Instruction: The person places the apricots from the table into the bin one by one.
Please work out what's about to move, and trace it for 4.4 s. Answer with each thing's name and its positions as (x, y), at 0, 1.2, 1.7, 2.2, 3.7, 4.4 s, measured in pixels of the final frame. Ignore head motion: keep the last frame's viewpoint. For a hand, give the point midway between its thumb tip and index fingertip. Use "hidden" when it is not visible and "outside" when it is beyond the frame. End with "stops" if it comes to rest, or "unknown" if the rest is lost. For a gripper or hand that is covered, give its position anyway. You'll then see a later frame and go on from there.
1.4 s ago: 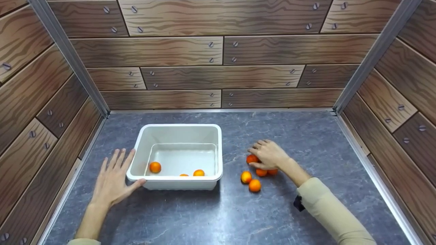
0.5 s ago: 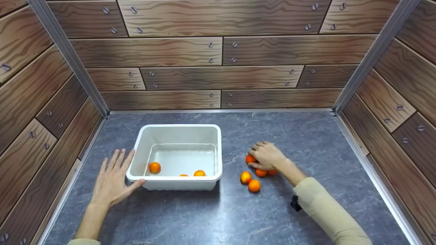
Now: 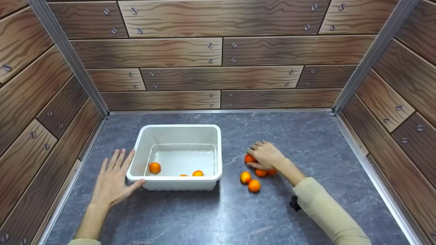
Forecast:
red-orange apricot: (250, 159) (238, 148) (234, 144) (229, 141) (202, 154) (199, 159)
right hand: (255, 161) (242, 150) (238, 147) (233, 145) (206, 157) (203, 162)

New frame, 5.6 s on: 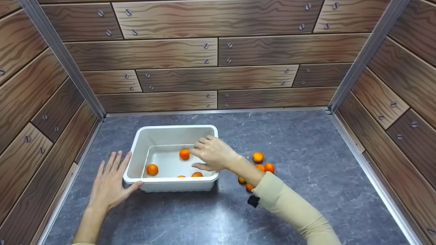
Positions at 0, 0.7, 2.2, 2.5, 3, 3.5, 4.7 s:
right hand: (200, 161) (207, 158) (237, 165) (241, 169) (244, 175) (246, 178) (247, 178)

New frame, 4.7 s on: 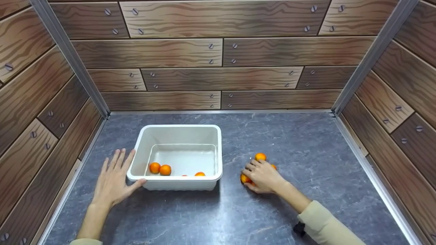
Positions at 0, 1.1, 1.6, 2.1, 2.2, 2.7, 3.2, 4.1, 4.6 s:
yellow apricot with red blush: (246, 178) (241, 175) (238, 169) (235, 163) (235, 162) (232, 156) (224, 151) (207, 155) (199, 159)
right hand: (250, 179) (245, 176) (241, 171) (239, 166) (239, 165) (235, 158) (228, 154) (209, 157) (203, 161)

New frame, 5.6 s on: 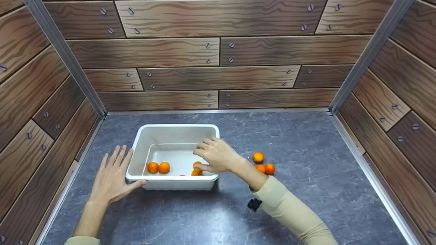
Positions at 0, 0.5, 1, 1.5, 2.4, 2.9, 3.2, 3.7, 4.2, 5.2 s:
orange apricot: (255, 184) (255, 184) (255, 184) (255, 184) (255, 184) (255, 184) (255, 184) (254, 183) (252, 182) (247, 175)
right hand: (203, 162) (212, 159) (223, 156) (234, 159) (248, 175) (253, 182) (255, 184) (256, 185) (255, 185) (249, 177)

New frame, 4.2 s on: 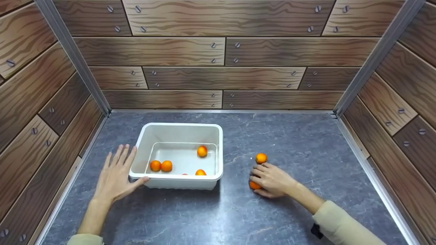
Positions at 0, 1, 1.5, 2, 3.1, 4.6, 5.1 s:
orange apricot: (255, 183) (249, 176) (245, 169) (239, 161) (218, 152) (197, 160) (198, 161)
right hand: (257, 186) (251, 178) (247, 171) (241, 163) (221, 154) (201, 163) (202, 163)

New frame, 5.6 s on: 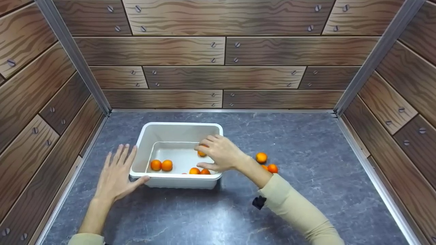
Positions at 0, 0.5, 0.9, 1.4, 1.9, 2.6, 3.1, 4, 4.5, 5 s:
yellow-orange apricot: (261, 158) (261, 158) (261, 158) (261, 158) (261, 158) (261, 158) (261, 158) (261, 155) (259, 153) (253, 149)
right hand: (203, 159) (214, 156) (224, 154) (237, 153) (252, 151) (261, 157) (265, 157) (264, 156) (263, 155) (257, 152)

